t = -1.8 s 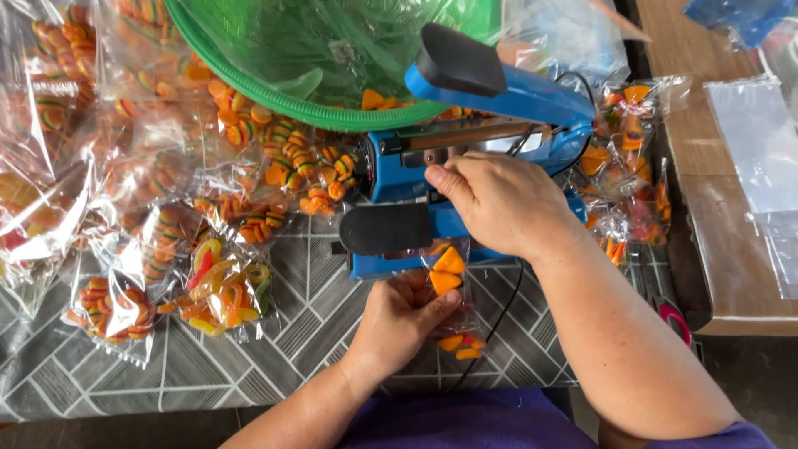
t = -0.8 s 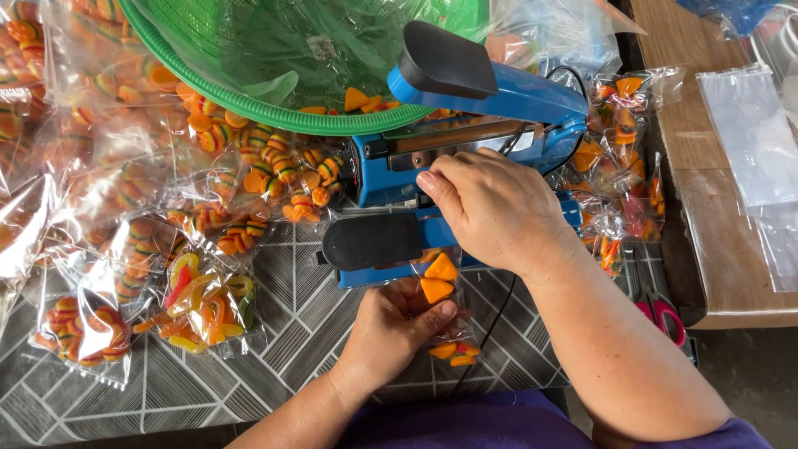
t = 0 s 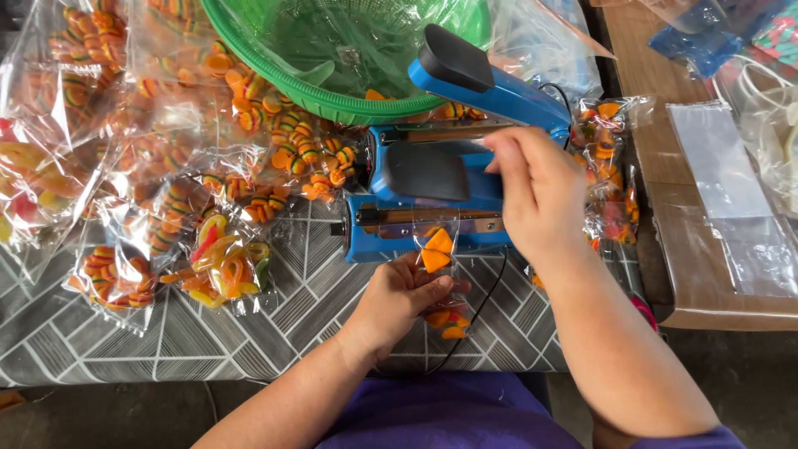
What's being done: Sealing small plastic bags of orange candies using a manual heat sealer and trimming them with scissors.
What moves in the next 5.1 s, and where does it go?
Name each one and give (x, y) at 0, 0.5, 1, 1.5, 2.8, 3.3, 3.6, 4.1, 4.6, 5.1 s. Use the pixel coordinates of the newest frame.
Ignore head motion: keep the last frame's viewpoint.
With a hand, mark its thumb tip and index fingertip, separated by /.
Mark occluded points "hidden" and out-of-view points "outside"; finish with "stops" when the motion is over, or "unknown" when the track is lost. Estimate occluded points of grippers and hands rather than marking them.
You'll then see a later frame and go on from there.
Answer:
pink-handled scissors: (642, 309) (642, 309) (642, 309) (642, 309) (661, 319) (526, 308) (505, 306) (500, 303) (482, 303) (475, 300)
small clear bag of orange and red candies: (448, 322) (445, 327) (447, 329) (450, 339) (452, 351) (446, 352) (447, 350) (444, 348) (442, 345) (442, 342)
left hand: (462, 281)/(458, 268) (462, 281)/(463, 267) (455, 286)/(455, 273) (454, 286)/(446, 272) (458, 310)/(467, 307) (457, 314)/(468, 311) (456, 313)/(467, 310) stops
right hand: (500, 139)/(481, 146) (477, 260)/(454, 208) (451, 265)/(413, 212) (499, 244)/(482, 223) (666, 342)/(660, 308) (533, 334)/(508, 311) (512, 300)/(487, 307) (515, 335)/(487, 311) (495, 331)/(469, 308) (488, 326)/(464, 306)

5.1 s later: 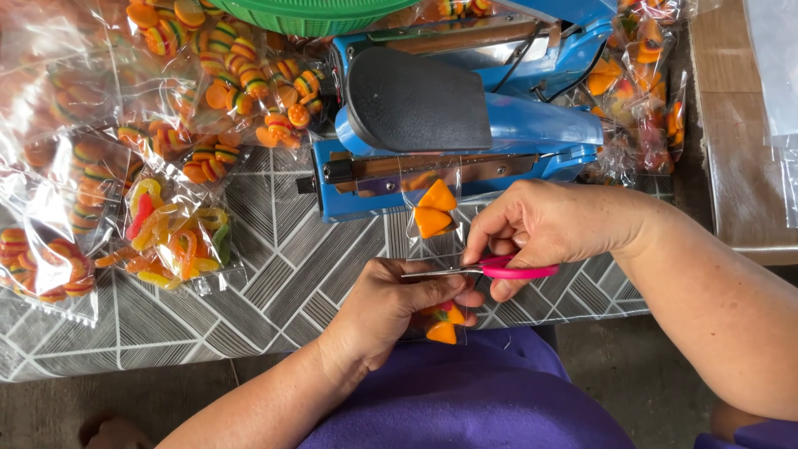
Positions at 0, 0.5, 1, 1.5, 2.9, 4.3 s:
pink-handled scissors: (481, 269) (574, 284) (577, 252) stops
small clear bag of orange and red candies: (443, 322) (389, 331) hidden hidden hidden hidden
left hand: (462, 281)/(471, 284) (428, 302)/(422, 311) (423, 157)/(402, 129) (449, 223)/(466, 244) (476, 281)/(470, 263) (477, 285)/(476, 267)
right hand: (497, 299)/(468, 274) (594, 294)/(555, 278) (507, 306)/(501, 286) (500, 294)/(495, 260) outside (623, 184)/(610, 175)

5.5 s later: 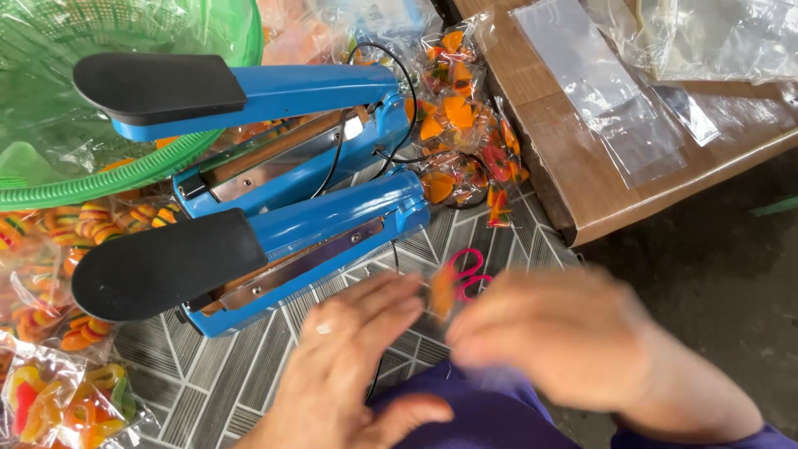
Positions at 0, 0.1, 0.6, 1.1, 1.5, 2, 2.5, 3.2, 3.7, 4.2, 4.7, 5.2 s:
long clear bag of orange candies: (444, 291) (418, 314) (325, 399) (337, 375) (381, 388) (310, 377) (294, 369) (291, 325) (288, 288) (286, 292) (304, 284) (308, 283)
small clear packet of orange candies: (439, 187) (439, 187) (436, 186) (506, 228) stops
clear packet of orange triangle gummies: (458, 112) (458, 112) (458, 112) (458, 112) (458, 112) (458, 112) (468, 97) (476, 124) stops
left hand: (451, 421)/(415, 303) (434, 405)/(448, 360) (335, 362)/(363, 375) (349, 343)/(368, 356) (393, 398)/(378, 405) (304, 356)/(337, 351) (271, 334)/(311, 332) (324, 332)/(312, 307) (325, 306)/(329, 304) (306, 307)/(328, 299) (311, 301)/(335, 297) (314, 301)/(337, 295)
right hand: (472, 351)/(454, 363) outside/(432, 421) (455, 185)/(467, 181) (427, 323)/(420, 270) (362, 364)/(365, 338) (339, 325)/(336, 310) (459, 103)/(463, 111) (292, 447)/(253, 311) (260, 322)/(253, 260) (280, 319)/(269, 271) (271, 196)/(343, 221) (259, 197)/(338, 216)

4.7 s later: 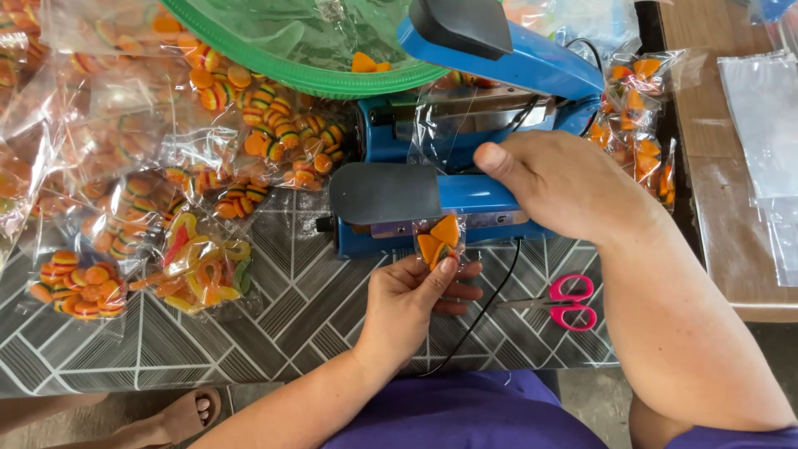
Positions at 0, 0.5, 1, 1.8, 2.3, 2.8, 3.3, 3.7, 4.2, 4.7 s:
blue heat sealer with black-tipped lever: (451, 205) (443, 208) (441, 209) (443, 212) (443, 210) (474, 197) stops
left hand: (451, 260)/(465, 265) (449, 261)/(463, 265) (466, 274)/(468, 255) (460, 273)/(467, 259) (462, 273)/(469, 262) (466, 288)/(471, 265) (468, 289)/(464, 280) (469, 287)/(462, 285) (435, 246)/(451, 292) (439, 160)/(416, 192)
right hand: (478, 149)/(508, 198) (455, 146)/(503, 192) (458, 143)/(504, 185) (459, 146)/(502, 192) (460, 143)/(506, 190) (585, 160)/(569, 142) (468, 258)/(444, 207) (483, 255)/(447, 213) (481, 251)/(456, 245) (476, 253)/(451, 251)

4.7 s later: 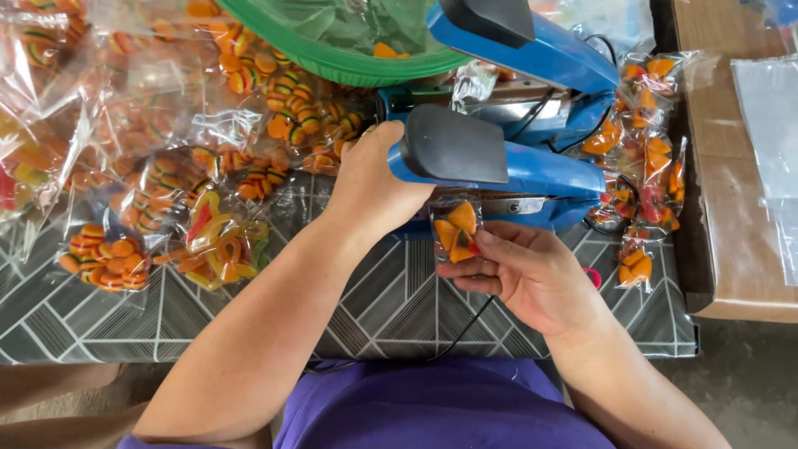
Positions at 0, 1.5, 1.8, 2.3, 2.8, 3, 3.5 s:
blue heat sealer with black-tipped lever: (493, 178) (493, 178) (493, 178) (493, 178) (472, 181) (469, 184) (462, 189)
long clear bag of orange candies: (456, 232) (450, 254) (446, 269) (448, 270) (456, 258) stops
left hand: (452, 142)/(428, 175) (451, 241)/(457, 248) (445, 240)/(453, 265) (449, 242)/(455, 265) (451, 243)/(465, 255) (452, 242)/(467, 253) (458, 247)/(467, 256)
right hand: (484, 236)/(459, 234) (475, 264)/(493, 249) (443, 301)/(425, 207) (446, 260)/(446, 221) (487, 115)/(491, 159) (479, 122)/(480, 162) (466, 127)/(498, 175)

